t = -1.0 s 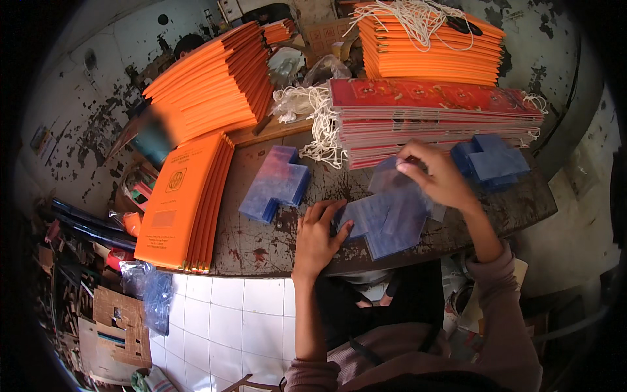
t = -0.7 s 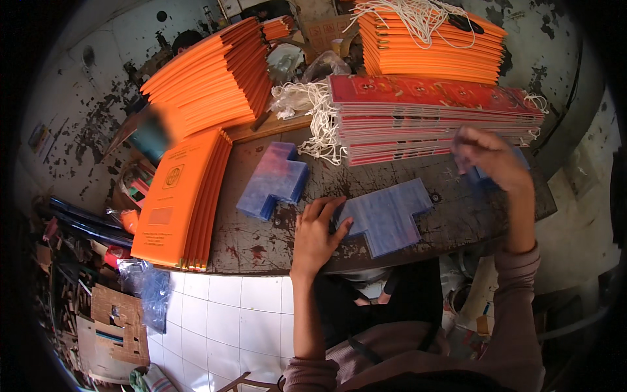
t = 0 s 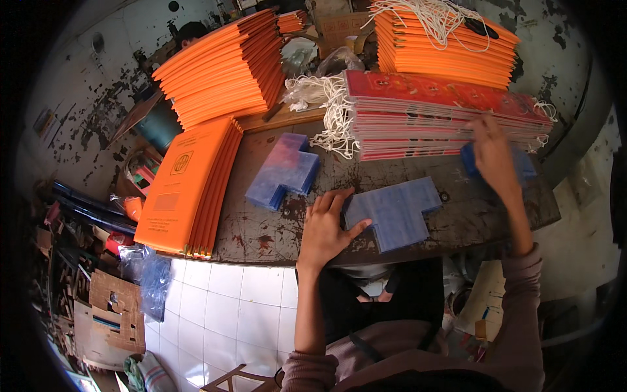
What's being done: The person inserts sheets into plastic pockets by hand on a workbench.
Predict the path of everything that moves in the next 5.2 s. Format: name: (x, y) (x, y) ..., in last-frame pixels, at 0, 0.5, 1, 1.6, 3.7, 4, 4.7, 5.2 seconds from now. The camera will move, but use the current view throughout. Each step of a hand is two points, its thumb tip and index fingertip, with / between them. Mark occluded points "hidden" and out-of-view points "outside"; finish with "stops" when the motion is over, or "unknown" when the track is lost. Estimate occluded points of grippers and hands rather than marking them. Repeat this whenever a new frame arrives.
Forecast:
left hand: (365, 220)/(351, 190) (357, 213)/(348, 191) (358, 214)/(343, 200) (357, 213)/(343, 205) unknown
right hand: (478, 142)/(472, 126) (371, 205)/(369, 188) (369, 207)/(368, 194) stops

